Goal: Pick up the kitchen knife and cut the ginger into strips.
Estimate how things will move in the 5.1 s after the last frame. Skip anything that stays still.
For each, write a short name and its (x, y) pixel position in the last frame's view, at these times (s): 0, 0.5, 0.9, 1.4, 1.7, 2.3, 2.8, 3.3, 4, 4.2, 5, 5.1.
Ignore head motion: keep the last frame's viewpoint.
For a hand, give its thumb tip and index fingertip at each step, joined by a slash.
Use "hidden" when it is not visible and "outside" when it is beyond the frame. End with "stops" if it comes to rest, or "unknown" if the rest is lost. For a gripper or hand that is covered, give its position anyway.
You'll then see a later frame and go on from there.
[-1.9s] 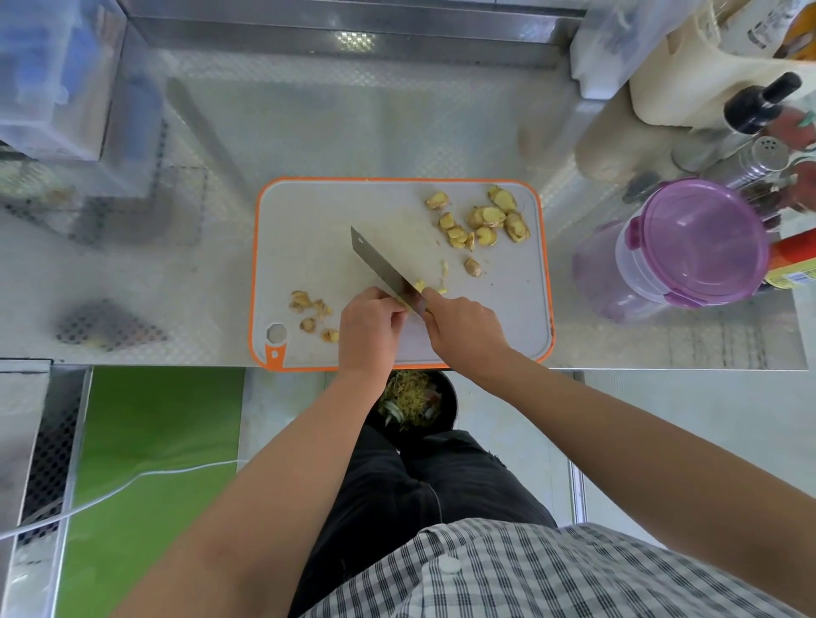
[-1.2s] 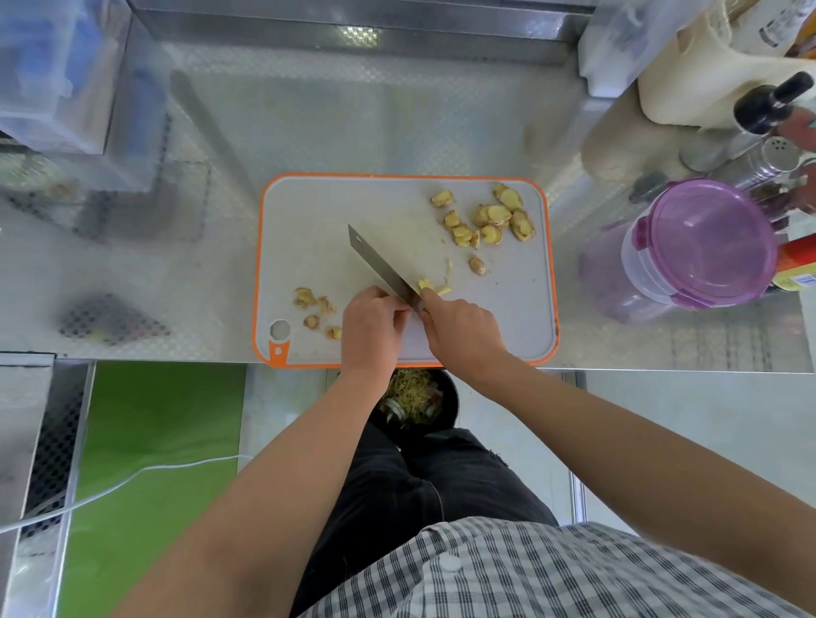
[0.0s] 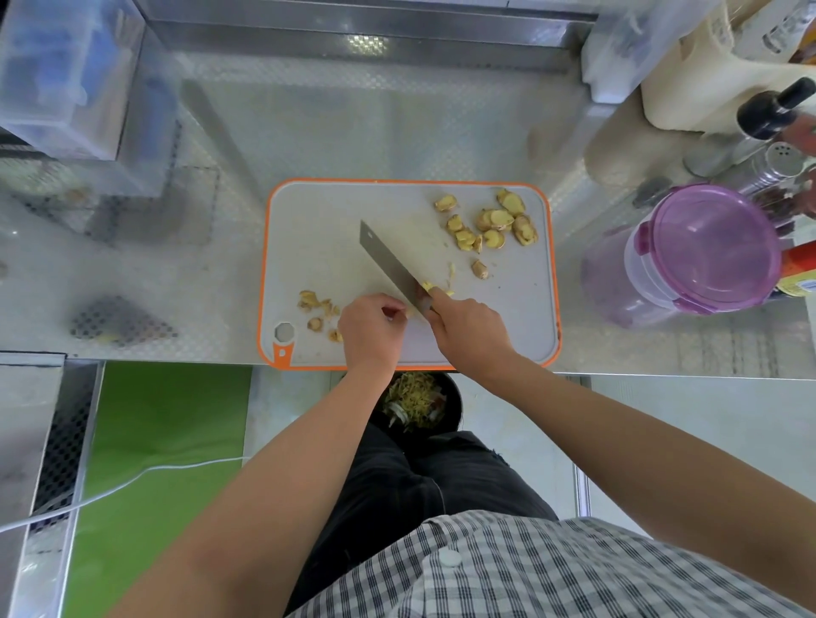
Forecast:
kitchen knife with black handle: (413, 291) (408, 299) (410, 300) (403, 298) (410, 299) (406, 293) (459, 286) (459, 273) (403, 308) (403, 304) (556, 246) (551, 251)
left hand: (399, 313)/(407, 310) (394, 312)/(384, 301) (393, 311)/(379, 299) (389, 312)/(379, 299) (390, 312)/(378, 298) (390, 311)/(381, 297) (402, 307)/(395, 293) (396, 280)/(398, 282) (371, 275)/(388, 306) (373, 270)/(385, 304) (467, 274)/(478, 259) (466, 273)/(481, 262)
right hand: (434, 308)/(437, 301) (432, 315)/(435, 307) (433, 318)/(437, 310) (432, 319)/(432, 314) (431, 318)/(436, 316) (423, 311)/(430, 306) (484, 314)/(488, 315) (482, 299)/(478, 287) (426, 305)/(412, 272) (428, 300)/(414, 270) (558, 289)/(564, 286) (558, 296)/(554, 287)

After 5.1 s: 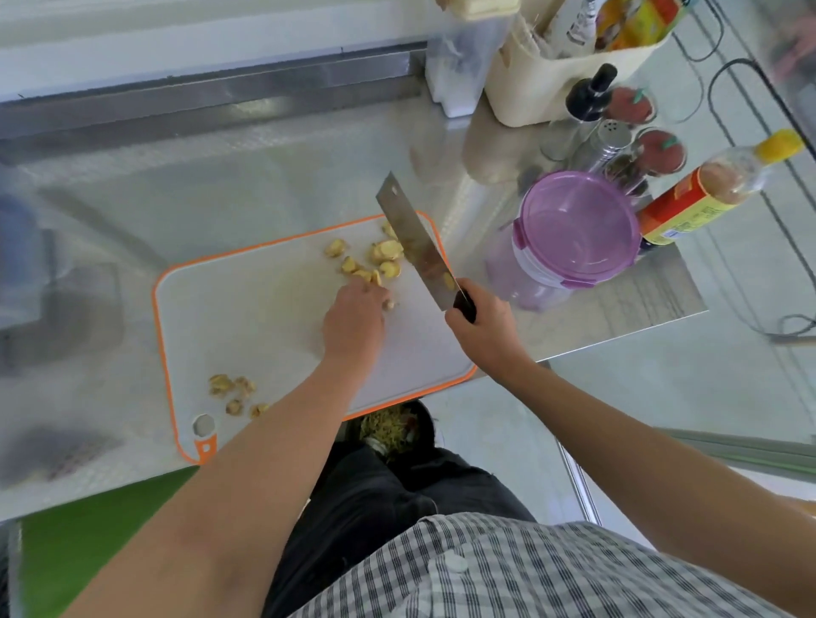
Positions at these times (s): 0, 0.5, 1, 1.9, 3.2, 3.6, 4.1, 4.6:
kitchen knife with black handle: (435, 273) (433, 293) (437, 356) (420, 354) (401, 346) stops
small ginger piece: (389, 305) (392, 316) (404, 356) (404, 353) hidden hidden hidden hidden
left hand: (371, 310)/(385, 294) (392, 309)/(383, 308) (403, 357)/(398, 358) (400, 357)/(401, 360) (395, 358)/(400, 359) (397, 358)/(397, 357) (400, 359)/(397, 359) (391, 356)/(393, 356)
right hand: (455, 312)/(447, 305) (457, 325)/(453, 325) (466, 370)/(477, 379) (456, 371)/(448, 369) (436, 365)/(428, 362) (434, 367)/(427, 362) (428, 357)/(427, 353) (434, 362)/(428, 356)

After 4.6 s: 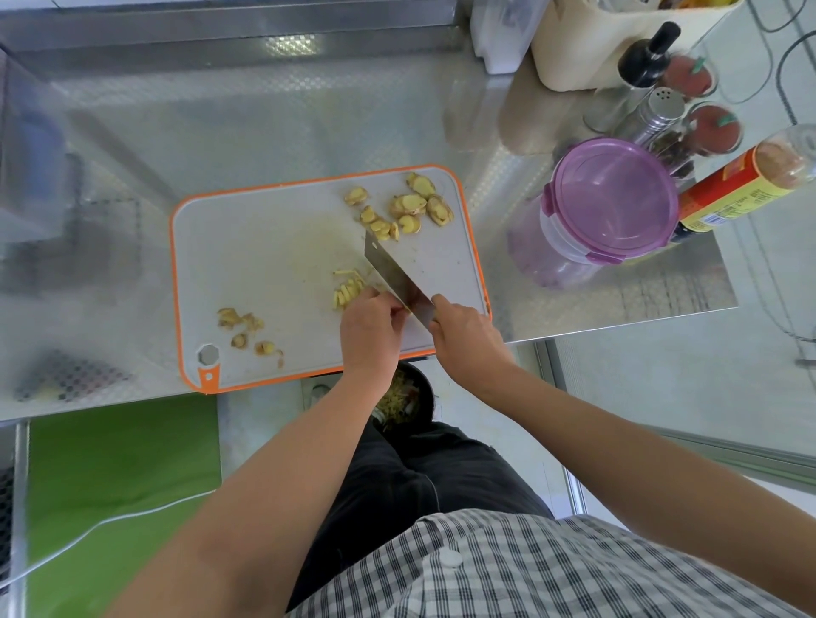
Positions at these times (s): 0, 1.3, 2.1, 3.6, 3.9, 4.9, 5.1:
kitchen knife with black handle: (414, 299) (446, 282) (372, 289) (468, 238) (465, 237) (447, 282) (455, 298)
small ginger piece: hidden (419, 302) (370, 314) (365, 313) (365, 313) hidden hidden
stack of large ginger slices: (409, 204) (409, 204) (409, 204) (413, 201) (412, 205) (421, 296) (418, 298)
left hand: (400, 311)/(402, 312) (393, 309)/(392, 308) (358, 319)/(324, 282) (396, 200)/(394, 193) (408, 200)/(399, 198) (425, 298)/(412, 300) (418, 297)/(405, 293)
right hand: (443, 320)/(438, 315) (465, 312)/(463, 309) (400, 322)/(392, 304) (478, 253)/(485, 262) (474, 252)/(482, 259) (466, 298)/(472, 303) (475, 316)/(474, 317)

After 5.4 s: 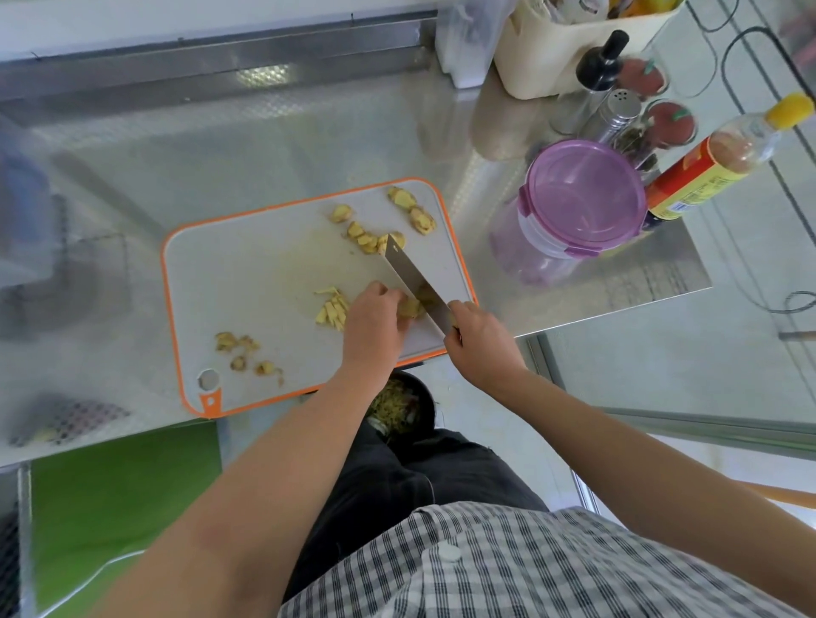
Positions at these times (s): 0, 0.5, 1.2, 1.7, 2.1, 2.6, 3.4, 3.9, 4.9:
kitchen knife with black handle: (439, 315) (442, 309) (436, 318) (437, 316) (432, 314) (430, 311) (421, 308) (421, 309) (410, 302)
left hand: (409, 318)/(402, 307) (403, 324)/(404, 319) (404, 320)/(406, 322) (401, 320)/(407, 321) (404, 320)/(404, 324) stops
right hand: (457, 328)/(453, 326) (459, 321)/(462, 329) (452, 333)/(452, 335) (457, 329)/(458, 335) (451, 329)/(453, 333) (450, 326)/(451, 332) (441, 322)/(441, 326) (442, 322)/(441, 326) (428, 315)/(429, 319)

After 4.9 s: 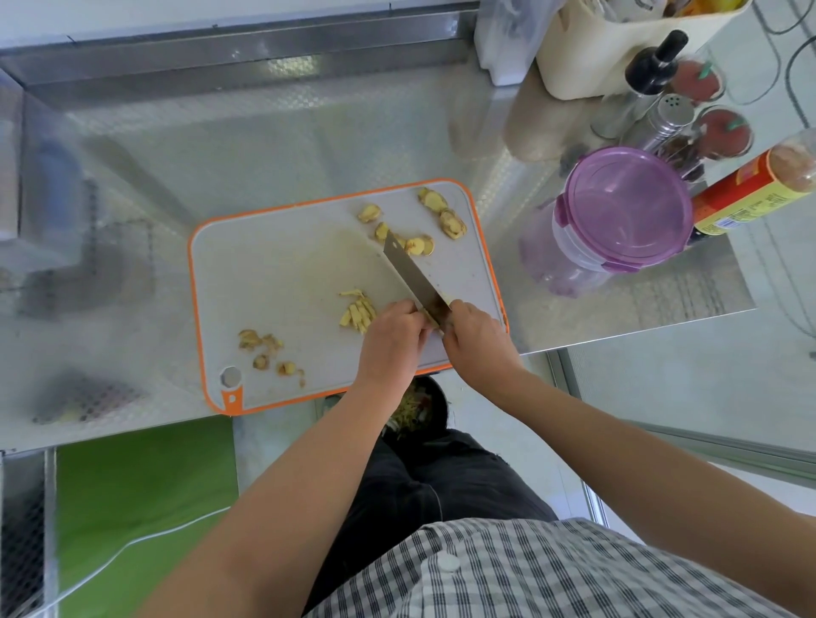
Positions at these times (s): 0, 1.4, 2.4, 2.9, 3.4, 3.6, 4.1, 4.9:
stack of large ginger slices: (430, 321) (428, 322) (438, 312) (441, 307) (427, 318) (429, 320) (426, 326) (444, 306)
left hand: (420, 331)/(424, 336) (405, 339)/(414, 343) (412, 334)/(422, 335) (411, 332)/(416, 338) (409, 318)/(402, 316) (414, 313)/(408, 319) (417, 320)/(419, 327) (413, 323)/(421, 326)

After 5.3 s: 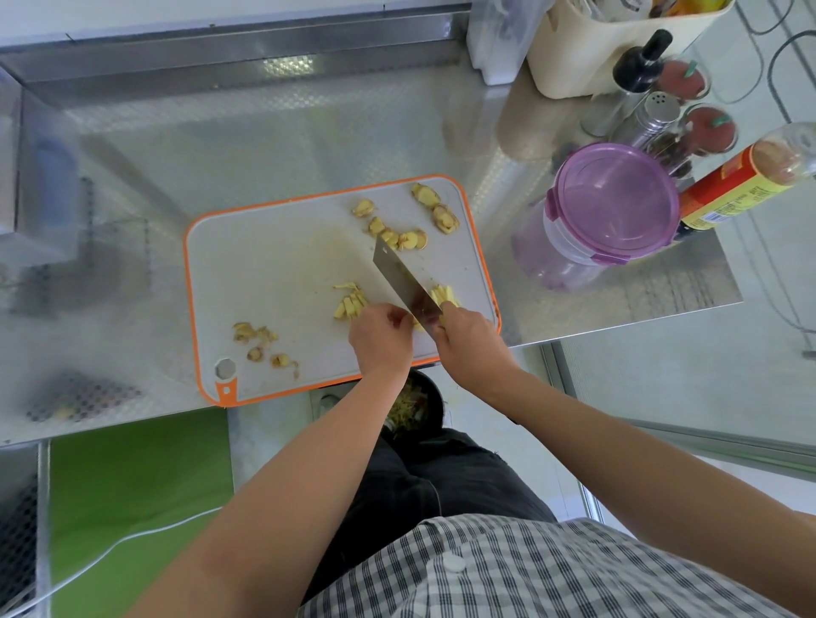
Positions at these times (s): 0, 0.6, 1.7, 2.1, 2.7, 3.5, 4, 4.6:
kitchen knife with black handle: (428, 315) (421, 314) (412, 310) (419, 299) (432, 261) (433, 265) (447, 267) (443, 274)
bunch of ginger strips: (348, 303) (348, 303) (347, 295) (354, 309) (366, 299) stops
stack of large ginger slices: (441, 299) (439, 300) (396, 309) stops
bunch of small ginger slices: (389, 237) (389, 237) (367, 255) (363, 256) (368, 250) (372, 251) (396, 263) (396, 267)
left hand: (402, 319)/(414, 325) (402, 318)/(410, 329) (368, 314)/(368, 307) (358, 307)/(353, 292) (354, 255)/(368, 229) (368, 260)/(370, 249) (393, 260)/(391, 252) (409, 281)/(392, 257)
right hand: (445, 324)/(447, 330) (442, 333)/(439, 336) (429, 336)/(426, 325) (438, 317)/(434, 320) (448, 275)/(450, 282) (448, 275)/(452, 284) (464, 278)/(471, 285) (460, 286)/(464, 294)

